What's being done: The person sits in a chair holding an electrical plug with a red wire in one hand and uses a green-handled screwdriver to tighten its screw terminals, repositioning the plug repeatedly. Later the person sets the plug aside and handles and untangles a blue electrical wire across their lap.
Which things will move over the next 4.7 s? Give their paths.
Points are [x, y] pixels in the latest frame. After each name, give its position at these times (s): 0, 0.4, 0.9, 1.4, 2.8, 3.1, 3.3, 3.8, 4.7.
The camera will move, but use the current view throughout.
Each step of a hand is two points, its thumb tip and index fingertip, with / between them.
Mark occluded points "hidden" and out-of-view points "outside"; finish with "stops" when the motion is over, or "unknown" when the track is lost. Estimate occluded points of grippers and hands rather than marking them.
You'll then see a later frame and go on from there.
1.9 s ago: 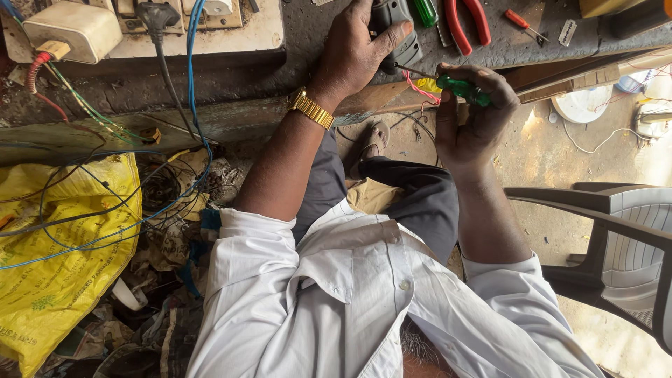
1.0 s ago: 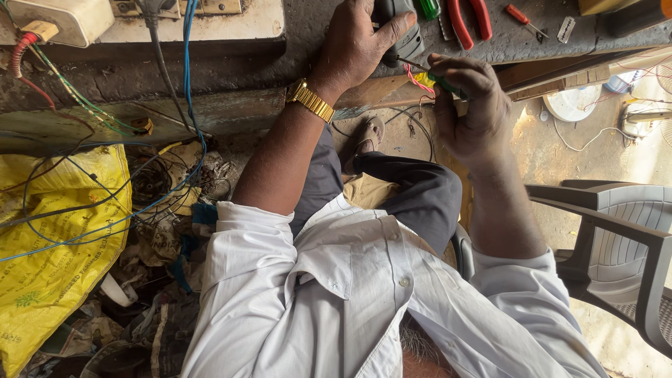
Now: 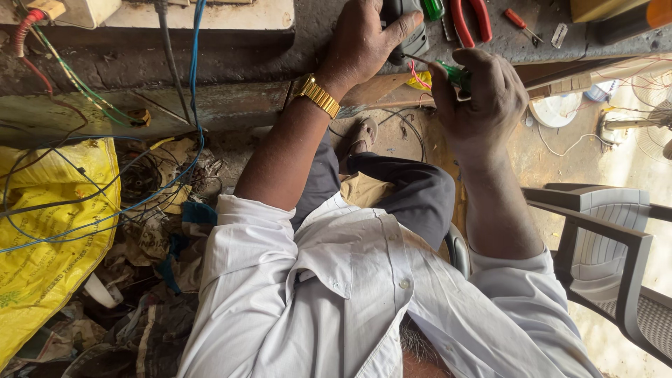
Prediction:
grey plug with metal rods and red wire: [405, 23] [407, 24] [408, 25] [409, 27] [412, 35] [413, 38] stops
left hand: [417, 17]/[400, 10] [420, 19]/[403, 4] [421, 20]/[406, 2] [421, 18]/[412, 9] [423, 18]/[414, 10] [420, 20]/[410, 21] [421, 17]/[414, 16] [422, 19]/[412, 20] [417, 21]/[407, 23]
right hand: [433, 64]/[458, 55] [444, 66]/[464, 45] [435, 68]/[462, 42] [444, 63]/[467, 40] [441, 73]/[472, 51] [440, 74]/[474, 52] [436, 71]/[472, 47] [434, 73]/[468, 49] [441, 72]/[465, 55]

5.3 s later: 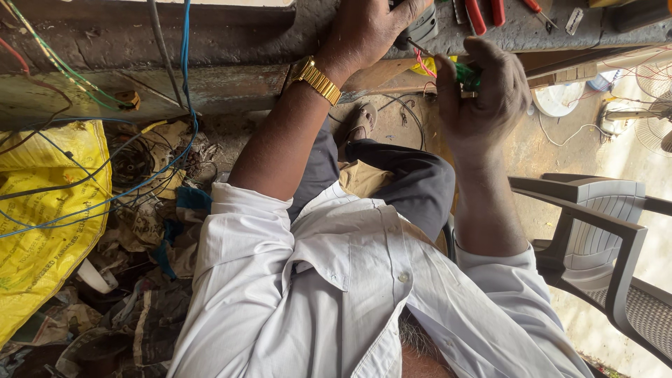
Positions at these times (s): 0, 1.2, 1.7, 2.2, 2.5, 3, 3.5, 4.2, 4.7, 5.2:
grey plug with metal rods and red wire: [420, 21] hidden [421, 23] [421, 23] [421, 21] [421, 24] [400, 22] [356, 9] [357, 28] [351, 29]
green-handled screwdriver: [454, 66] [447, 64] [449, 60] [448, 60] [451, 63] [449, 68] [434, 66] [390, 57] [385, 65] [393, 71]
right hand: [436, 55]/[471, 39] [445, 69]/[471, 41] [457, 71]/[476, 40] [454, 67]/[474, 33] [442, 49]/[468, 35] [440, 61]/[466, 41] [436, 81]/[442, 68] [406, 75]/[406, 42] [418, 96]/[427, 78] [389, 77]/[394, 83]

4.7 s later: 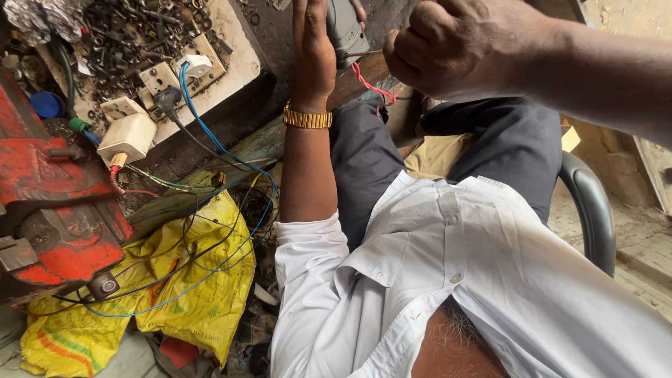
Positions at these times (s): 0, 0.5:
green-handled screwdriver: [382, 51] [398, 48]
left hand: outside [313, 1]/[341, 6]
right hand: [434, 58]/[429, 39] [393, 58]/[407, 56]

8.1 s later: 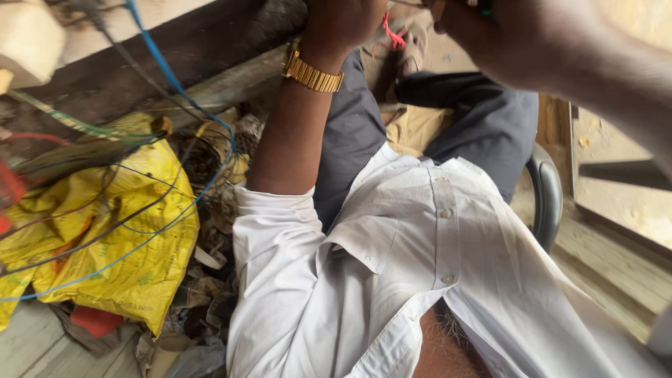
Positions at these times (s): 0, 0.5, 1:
green-handled screwdriver: hidden [523, 69] [556, 155]

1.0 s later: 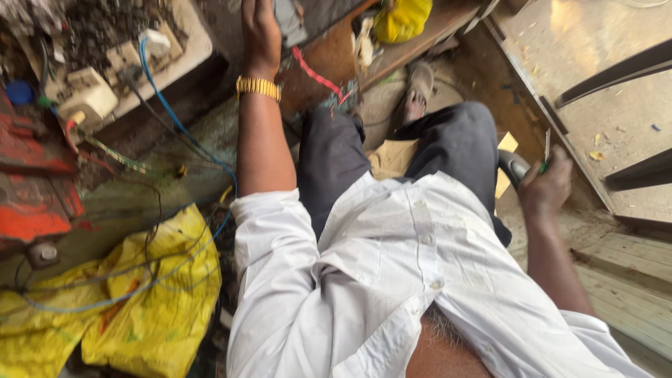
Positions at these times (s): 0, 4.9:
green-handled screwdriver: [545, 163] [671, 158]
right hand: [537, 160]/[554, 144] [572, 216]/[586, 213]

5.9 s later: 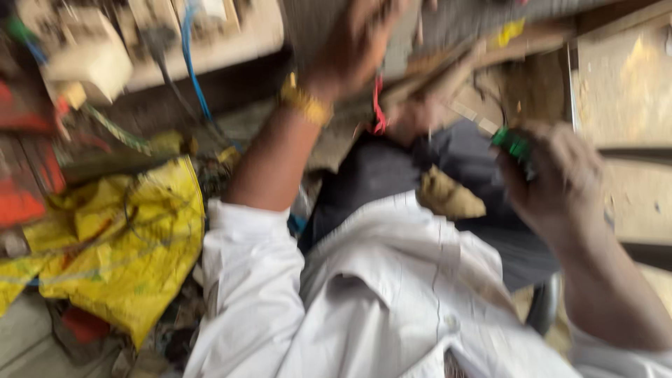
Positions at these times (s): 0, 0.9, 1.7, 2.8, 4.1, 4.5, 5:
grey plug with metal rods and red wire: [401, 40] [387, 47] [402, 50] [404, 55] [375, 57] [384, 54] [386, 54]
green-handled screwdriver: [505, 140] [453, 174] [453, 141] [454, 147] [435, 115] [446, 113] [448, 120]
left hand: [406, 16]/[414, 2] [376, 32]/[381, 9] [398, 35]/[406, 14] [396, 45]/[411, 37] [360, 25]/[369, 1] [371, 31]/[377, 14] [376, 30]/[381, 13]
right hand: [504, 144]/[510, 126] [498, 188]/[468, 172] [494, 148]/[455, 143] [469, 166]/[433, 144] [446, 131]/[438, 113] [458, 126]/[435, 108] [458, 134]/[433, 114]

